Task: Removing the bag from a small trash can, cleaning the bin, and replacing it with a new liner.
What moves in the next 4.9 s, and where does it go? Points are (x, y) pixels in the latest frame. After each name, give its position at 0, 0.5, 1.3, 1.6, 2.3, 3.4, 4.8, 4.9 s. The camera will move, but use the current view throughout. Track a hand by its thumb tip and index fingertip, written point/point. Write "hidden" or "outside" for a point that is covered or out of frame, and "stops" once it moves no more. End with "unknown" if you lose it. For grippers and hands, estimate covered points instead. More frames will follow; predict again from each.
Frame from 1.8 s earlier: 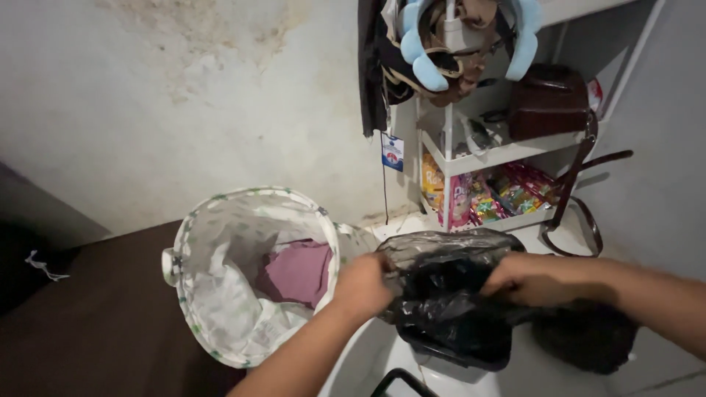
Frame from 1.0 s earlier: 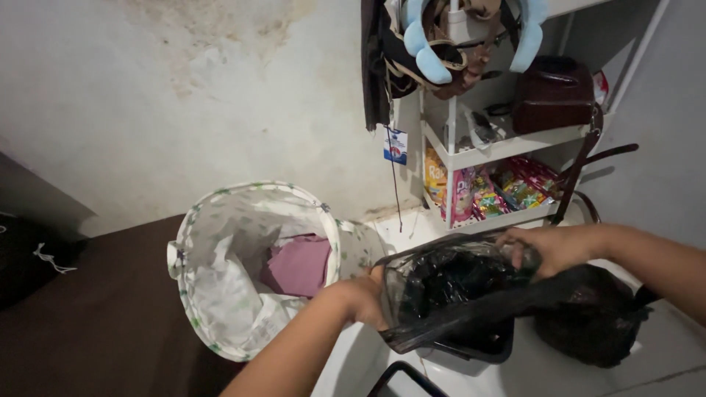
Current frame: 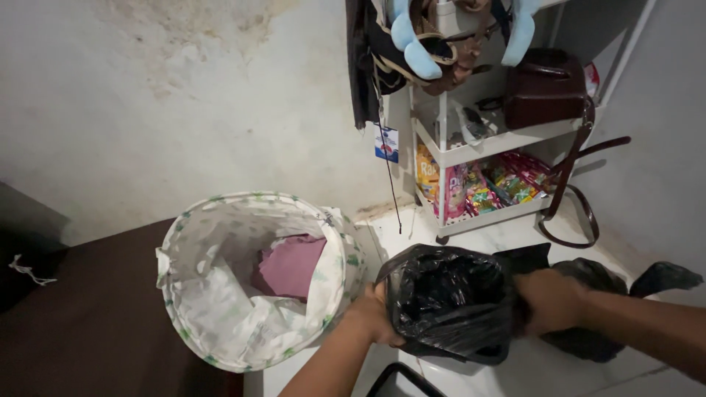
black plastic bin liner: (450, 299) (451, 297) (454, 293) (461, 317) (462, 325) (475, 343) (497, 348) (490, 335)
small black trash can: (452, 311) (452, 311) (452, 311) (464, 317) (477, 336) stops
left hand: (400, 348)/(387, 280) (386, 341)/(371, 278) (398, 247)/(401, 245) (387, 257)/(406, 294) (462, 359)/(449, 355) (460, 391)/(455, 381) (467, 344)/(468, 342) (458, 350)/(454, 336)
right hand: (523, 336)/(510, 296) (533, 351)/(533, 338) (477, 242)/(464, 232) (467, 254)/(463, 275) (509, 347)/(514, 347) (528, 359)/(541, 352) (519, 339)/(497, 338) (522, 352)/(497, 343)

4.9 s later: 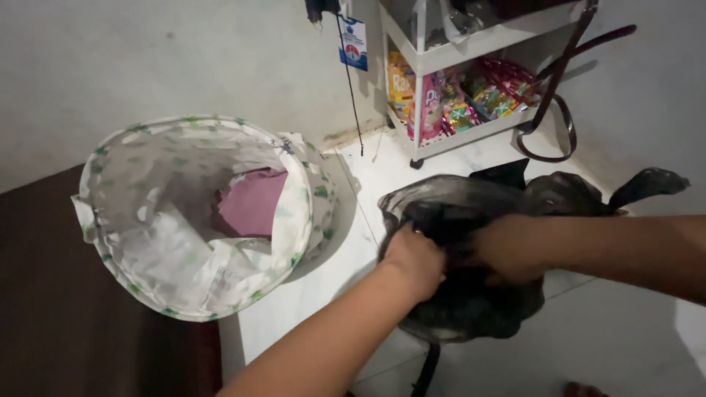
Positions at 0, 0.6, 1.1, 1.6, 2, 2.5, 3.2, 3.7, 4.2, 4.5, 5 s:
black plastic bin liner: (461, 259) (437, 250) (434, 259) (460, 256) (447, 257) (453, 263) (453, 257) (442, 266) (471, 274) (455, 274) (456, 271)
left hand: (428, 276)/(425, 262) (415, 288)/(419, 261) (429, 287)/(437, 275) (434, 285)/(431, 279) (413, 267)/(418, 227) (418, 292)/(381, 216) (414, 324)/(443, 316) (386, 358)/(421, 343) (445, 319)/(404, 292) (441, 305)/(383, 316) (452, 307)/(413, 309)
right hand: (493, 274)/(468, 266) (474, 271)/(471, 269) (464, 266)/(457, 266) (479, 262)/(470, 261) (474, 245)/(469, 223) (482, 244)/(470, 214) (523, 309)/(493, 282) (544, 291)/(519, 303) (542, 231)/(518, 224) (497, 291)/(525, 284) (478, 291)/(495, 281)

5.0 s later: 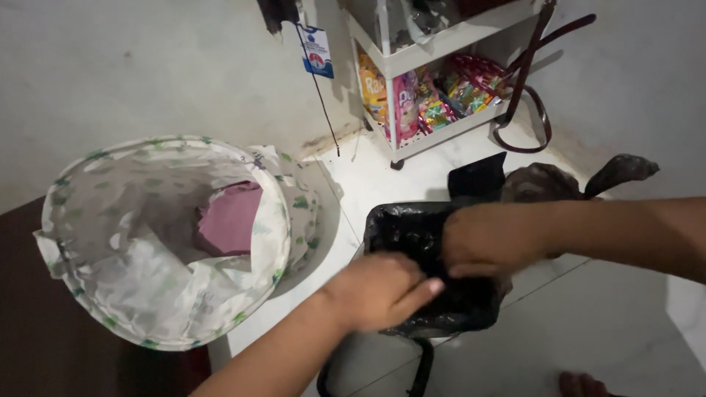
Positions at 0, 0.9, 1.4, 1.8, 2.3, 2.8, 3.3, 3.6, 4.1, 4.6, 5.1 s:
black plastic bin liner: (435, 267) (432, 268) (430, 262) (437, 264) (428, 263) (425, 253) (416, 258) stops
black square lid frame: (375, 367) (375, 367) (375, 367) (375, 367) (375, 367) (375, 367) (375, 367) (375, 367) (376, 354) (389, 317) (399, 230)
left hand: (436, 303)/(400, 307) (418, 285)/(420, 265) (394, 280)/(398, 258) (398, 275)/(407, 267) (380, 214)/(378, 196) (391, 299)/(372, 220) (373, 303)/(345, 223) (320, 311)/(296, 255) (325, 356)/(322, 347) (316, 275)/(295, 254) (357, 228)/(358, 239)
right hand: (461, 284)/(477, 272) (462, 267)/(456, 266) (470, 263)/(443, 254) (452, 252)/(438, 249) (437, 192)/(429, 201) (466, 254)/(442, 205) (488, 186)/(479, 144) (477, 209)/(458, 157) (471, 172)/(470, 156) (436, 159)/(400, 146) (438, 165)/(424, 142)

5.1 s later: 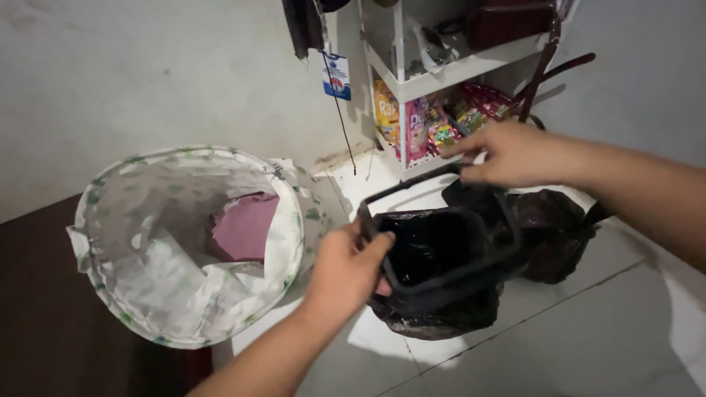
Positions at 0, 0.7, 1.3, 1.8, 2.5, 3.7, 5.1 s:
black plastic bin liner: (434, 270) (434, 270) (420, 266) (415, 267) (446, 256) (446, 256) (439, 246)
small black trash can: (434, 272) (434, 272) (434, 272) (434, 272) (434, 272) (434, 272) (439, 248)
black square lid frame: (439, 236) (445, 230) (458, 154) (432, 188) (448, 243) (446, 252) (439, 241)
black curved swing lid: (468, 195) (468, 195) (468, 195) (468, 195) (468, 195) (468, 195) (476, 169)
left hand: (387, 236)/(386, 248) (417, 327)/(372, 252) (495, 260)/(481, 268) (550, 306)/(514, 256) (414, 319)/(410, 264) (397, 270)/(377, 216) (417, 287)/(378, 225)
right hand: (463, 181)/(449, 159) (491, 178)/(482, 158) (515, 114)/(507, 102) (478, 153)/(470, 138) (484, 205)/(479, 185) (477, 221)/(472, 196) (488, 194)/(486, 187)

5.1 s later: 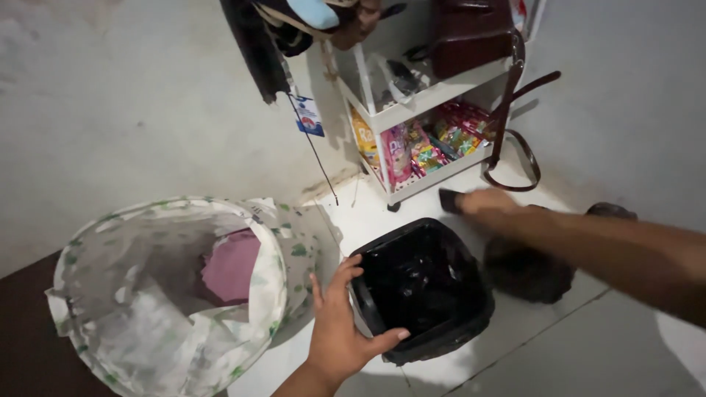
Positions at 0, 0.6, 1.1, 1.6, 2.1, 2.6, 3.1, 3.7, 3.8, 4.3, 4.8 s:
black plastic bin liner: (419, 291) (426, 345) (426, 345) (426, 345) (426, 345) (426, 345) (426, 345) (437, 341) (466, 344) outside (482, 376)
small black trash can: (420, 292) (424, 301) (424, 301) (424, 301) (424, 301) (424, 301) (424, 301) (429, 297) (441, 298) (479, 338) (475, 321)
black square lid frame: (419, 285) (421, 291) (421, 291) (421, 291) (421, 291) (421, 291) (421, 291) (426, 288) (439, 291) (474, 323) (471, 310)
black curved swing lid: (455, 201) (371, 222) (424, 297) (422, 277) (410, 286) (403, 295) (398, 297) (406, 288) (424, 295) (453, 318) (442, 317)
left hand: (403, 333)/(358, 269) (335, 246)/(368, 260) (414, 277)/(411, 303) (353, 268)/(348, 243) (370, 284)/(359, 255) (377, 284)/(364, 255) (381, 284)/(365, 255) (418, 307)/(376, 272) (453, 341)/(401, 295) (427, 325)/(397, 272) (456, 340)/(409, 270)
right hand: (473, 219)/(471, 212) (438, 187)/(423, 189) (469, 354)/(398, 219) (453, 304)/(379, 236) (442, 323)/(377, 245) (451, 325)/(380, 248) (452, 326)/(383, 249) (433, 306)/(381, 245) (429, 292)/(393, 233) (469, 356)/(419, 244) (468, 362)/(396, 268)

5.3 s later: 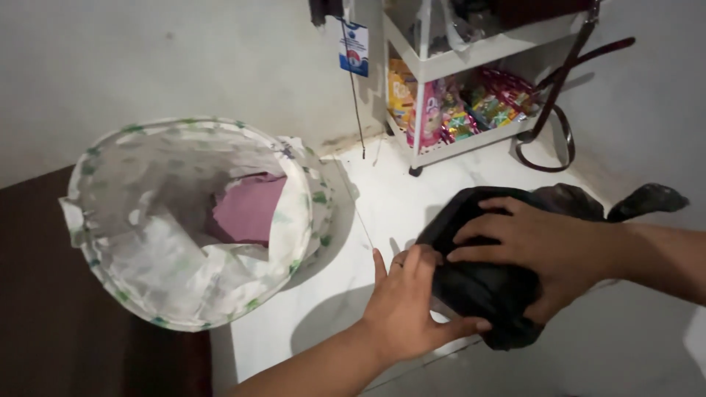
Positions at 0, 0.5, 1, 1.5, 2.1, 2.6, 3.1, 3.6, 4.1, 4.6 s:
black plastic bin liner: (505, 336) (500, 329) (491, 327) (492, 317) (492, 313) (489, 320) (488, 321) (485, 323) (482, 320) (476, 322)
small black trash can: (488, 270) (482, 265) (476, 263) (480, 254) (472, 248) (474, 254) (474, 253) (469, 254) (465, 253) (464, 257)
black square lid frame: (485, 260) (479, 259) (473, 256) (477, 247) (470, 244) (472, 247) (472, 248) (467, 248) (463, 249) (460, 251)
black curved swing lid: (491, 276) (491, 271) (489, 268) (484, 250) (479, 253) (483, 255) (482, 254) (480, 257) (477, 255) (475, 266)
left hand: (481, 332)/(434, 253) (459, 311)/(440, 269) (455, 299)/(430, 268) (490, 289)/(441, 258) (472, 288)/(439, 255) (474, 264)/(437, 261) (472, 280)/(435, 266) (465, 282)/(427, 262) (466, 278)/(412, 241) (454, 283)/(406, 232)
right hand: (534, 317)/(450, 259) (536, 310)/(449, 263) (547, 302)/(457, 262) (535, 303)/(436, 229) (525, 281)/(437, 242) (530, 287)/(438, 240) (532, 289)/(438, 245) (532, 290)/(439, 249) (528, 293)/(436, 248) (522, 309)/(434, 257)

